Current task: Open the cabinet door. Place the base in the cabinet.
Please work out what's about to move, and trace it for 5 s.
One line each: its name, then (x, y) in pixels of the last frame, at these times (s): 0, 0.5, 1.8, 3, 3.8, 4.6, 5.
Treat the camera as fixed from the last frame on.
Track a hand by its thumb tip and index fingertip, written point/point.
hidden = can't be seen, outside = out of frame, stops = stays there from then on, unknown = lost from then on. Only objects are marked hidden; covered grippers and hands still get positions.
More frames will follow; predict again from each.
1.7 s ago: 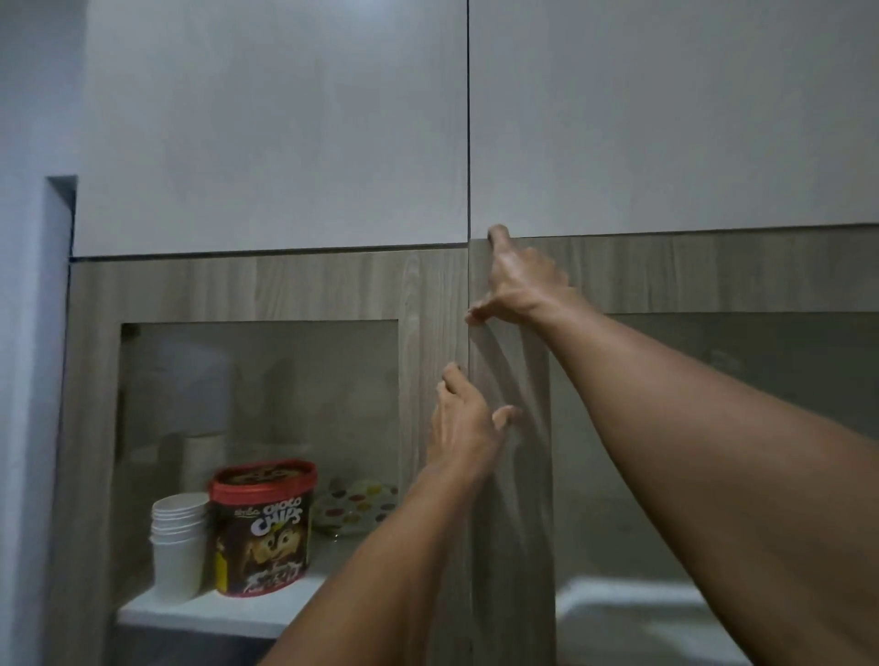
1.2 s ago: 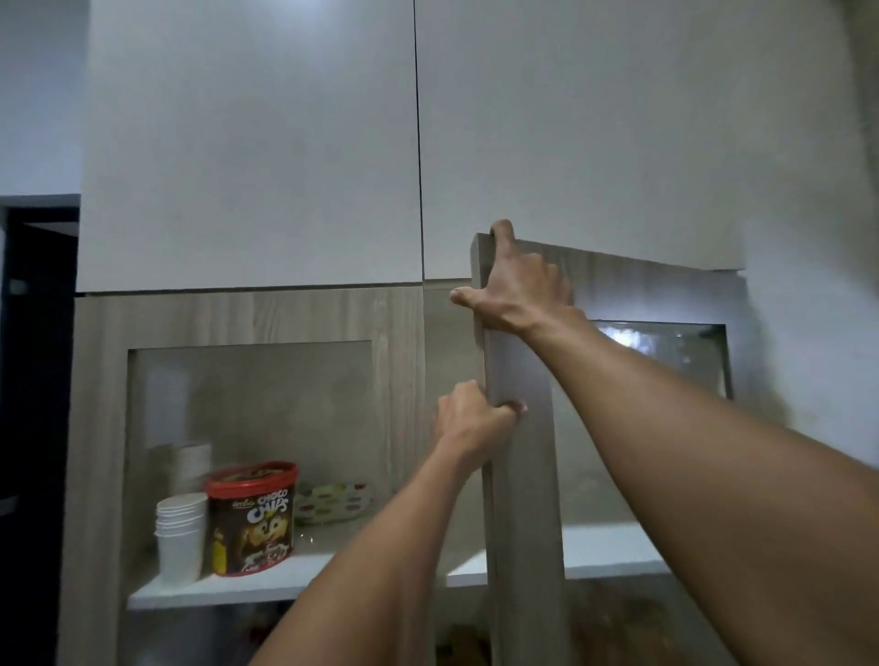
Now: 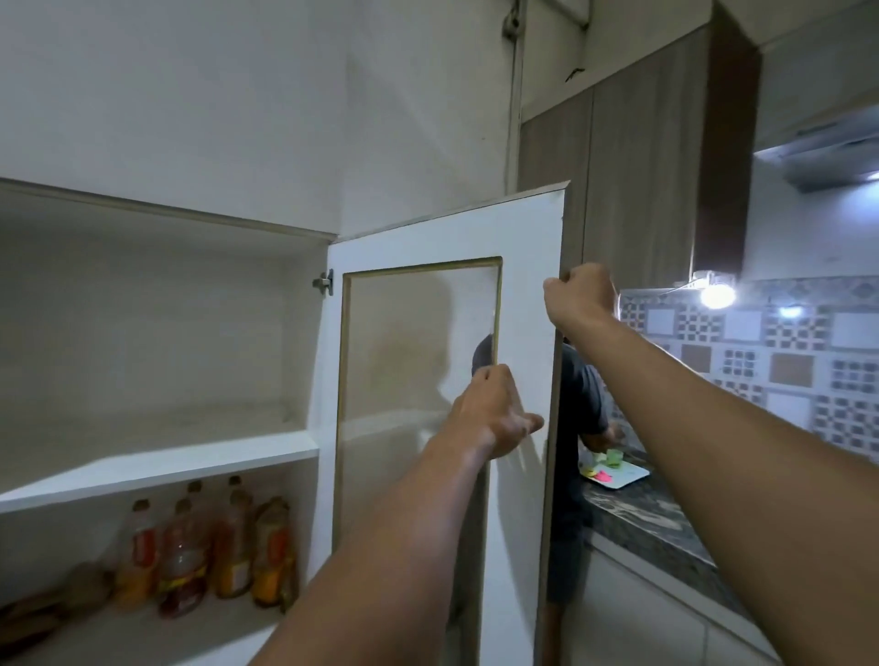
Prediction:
wooden cabinet door with glass panel: (433, 453) (440, 449) hidden hidden hidden (331, 421) (331, 421)
round black kettle base: hidden hidden outside hidden outside outside (132, 436)
round black kettle base: hidden hidden hidden outside outside (110, 427) (227, 417)
left hand: (547, 416)/(510, 373) (554, 440)/(544, 391) outside unknown
right hand: (553, 284)/(553, 292) (578, 326)/(577, 314) outside outside outside (54, 474)/(121, 412) (191, 444)/(233, 406)

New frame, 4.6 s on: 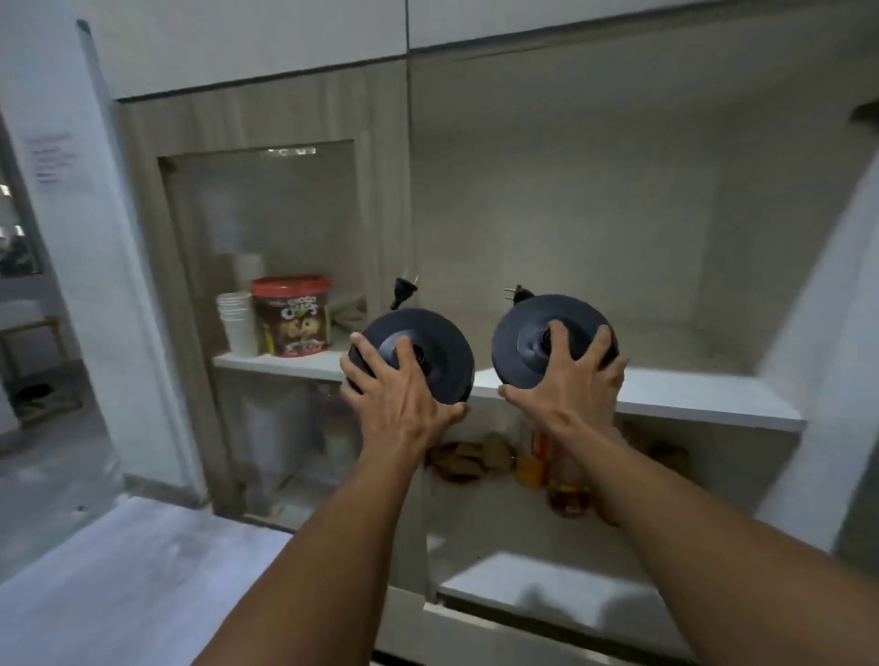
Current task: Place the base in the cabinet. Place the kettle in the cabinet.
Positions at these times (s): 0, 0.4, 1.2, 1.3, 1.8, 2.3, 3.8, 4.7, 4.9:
round black kettle base: (412, 360) (551, 346) (553, 345) (553, 345) (545, 352) stops
round black kettle base: (552, 343) (660, 347) (645, 344) (646, 344) (642, 354) stops
steel electric kettle with black lid: outside outside outside outside outside outside outside (74, 561) (234, 481)
steel electric kettle with silver-rimmed lid: outside outside outside outside outside outside outside (300, 519) (409, 471)
left hand: (467, 402)/(400, 339) (596, 377)/(542, 326) (588, 355)/(538, 326) (586, 357)/(538, 328) (548, 358)/(509, 334) (192, 518)/(103, 498) outside (66, 491)/(68, 514) (219, 411)/(227, 433)
right hand: (499, 384)/(554, 324) (611, 371)/(661, 330) (605, 354)/(643, 337) (607, 356)/(646, 335) (585, 357)/(617, 331) (263, 489)/(299, 429) outside (248, 457)/(273, 473) (382, 407)/(389, 426)

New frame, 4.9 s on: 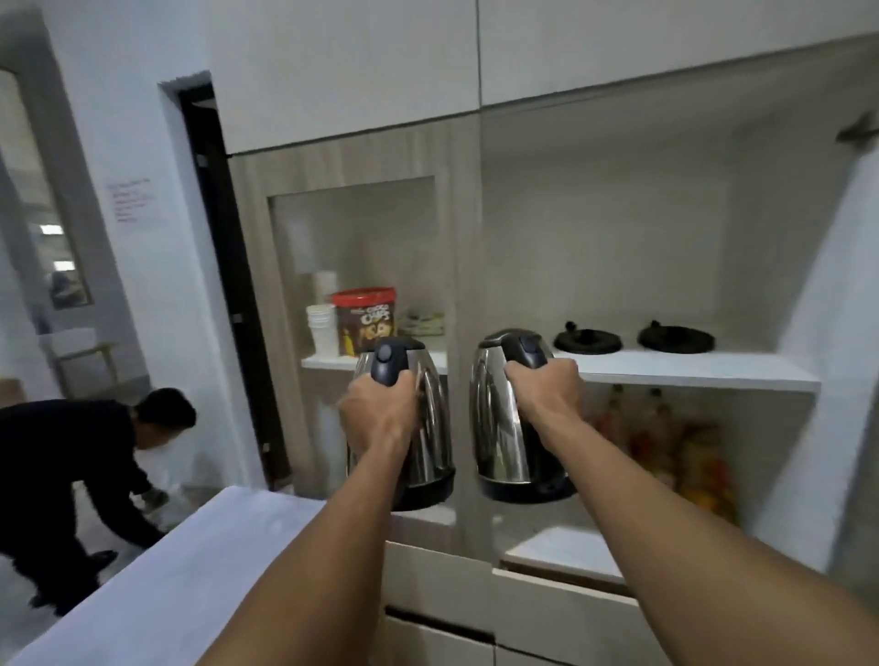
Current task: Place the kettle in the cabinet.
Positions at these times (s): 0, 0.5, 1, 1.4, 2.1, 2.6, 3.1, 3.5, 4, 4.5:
round black kettle base: (588, 341) (588, 341) (588, 341) (588, 341) (588, 341) (588, 341) (590, 340) (595, 337) (602, 327) (602, 325)
round black kettle base: (676, 339) (676, 339) (676, 339) (676, 339) (676, 339) (676, 339) (668, 343) (662, 338) (656, 324) (657, 320)
steel electric kettle with black lid: (402, 423) (590, 310) (618, 268) (598, 284) (605, 288) (600, 288) (590, 292) (593, 290) (602, 283) (606, 280)
steel electric kettle with silver-rimmed lid: (522, 416) (714, 313) (720, 270) (690, 273) (677, 290) (680, 292) (678, 297) (673, 294) (663, 285) (662, 282)
left hand: (403, 369)/(402, 386) (594, 268)/(592, 285) (618, 233)/(616, 246) (602, 255)/(596, 269) (612, 265)/(604, 277) (600, 273)/(589, 277) (599, 308)/(581, 306) (603, 322)/(586, 314) (610, 311)/(593, 307) (612, 312)/(588, 313)
right hand: (512, 363)/(518, 376) (720, 270)/(722, 286) (728, 241)/(727, 251) (694, 247)/(697, 257) (676, 271)/(676, 279) (683, 276)/(684, 281) (669, 317)/(692, 323) (661, 324)/(685, 323) (657, 313)/(678, 307) (654, 314)/(677, 307)

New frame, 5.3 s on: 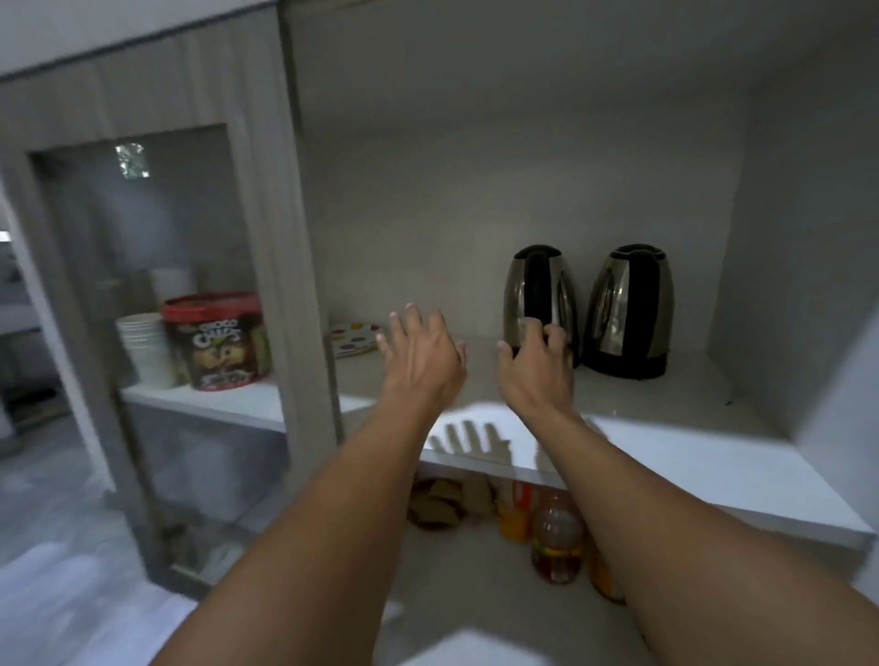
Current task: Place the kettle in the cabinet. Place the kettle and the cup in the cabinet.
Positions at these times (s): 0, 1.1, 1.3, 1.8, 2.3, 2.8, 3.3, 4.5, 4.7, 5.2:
yellow-green plastic pitcher: hidden hidden hidden hidden hidden outside outside (489, 321) (478, 305) (476, 298)
small translucent jug with green lid: hidden hidden hidden hidden hidden hidden outside (399, 333) (410, 318) (419, 304)

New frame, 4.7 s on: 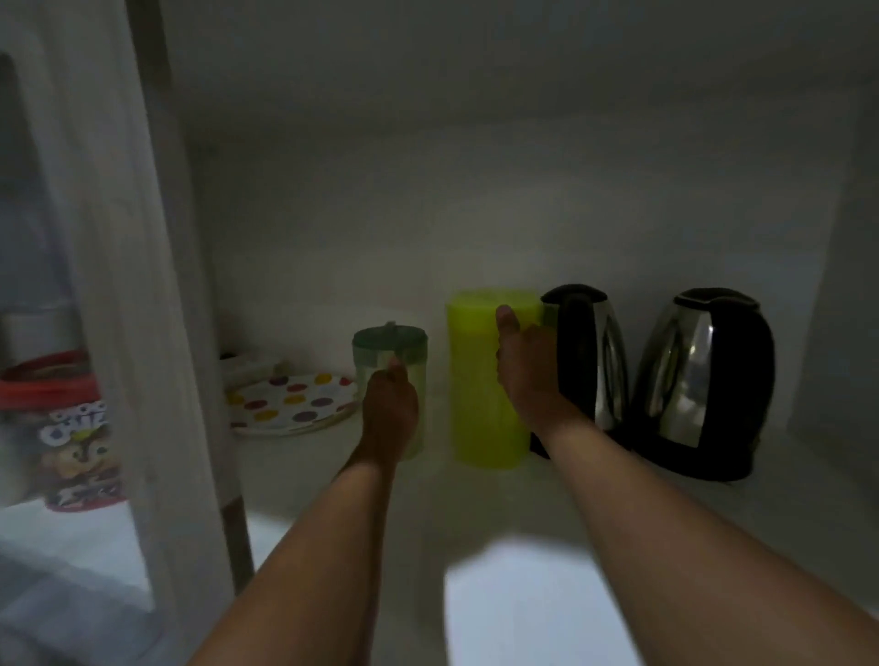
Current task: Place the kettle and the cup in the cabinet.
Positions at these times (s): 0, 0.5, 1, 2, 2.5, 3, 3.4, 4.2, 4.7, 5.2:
yellow-green plastic pitcher: (494, 378) (482, 353) stops
small translucent jug with green lid: (391, 389) (404, 361) stops
left hand: (400, 359)/(408, 394) (401, 333)/(389, 338) (414, 338)/(379, 341) unknown
right hand: (500, 300)/(501, 343) (497, 294)/(504, 316) (498, 320)/(532, 335) unknown

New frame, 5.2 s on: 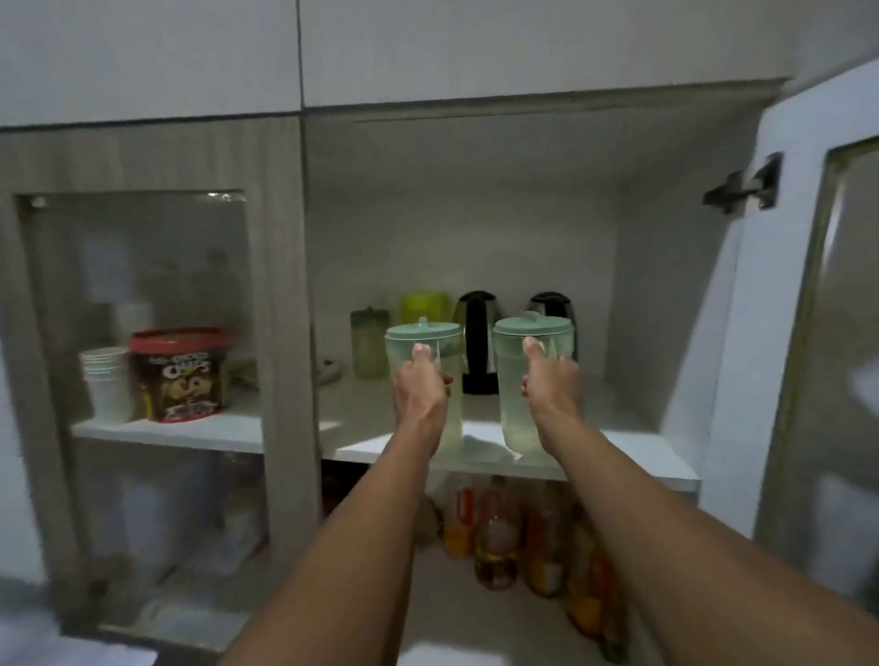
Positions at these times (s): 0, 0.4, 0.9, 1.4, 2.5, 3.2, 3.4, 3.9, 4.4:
small translucent jug with green lid: (426, 386) (531, 375) (528, 349) (529, 348) hidden hidden hidden hidden hidden
small translucent jug with green lid: (534, 383) (616, 385) (601, 357) (600, 356) (600, 356) hidden hidden hidden hidden
left hand: (416, 346)/(443, 364) (527, 349)/(540, 365) (531, 332)/(544, 347) (533, 328)/(533, 342) (135, 423)/(105, 422) unknown
right hand: (530, 333)/(541, 357) (616, 350)/(626, 371) (592, 331)/(597, 347) (580, 332)/(605, 360) (247, 426)/(276, 424) unknown

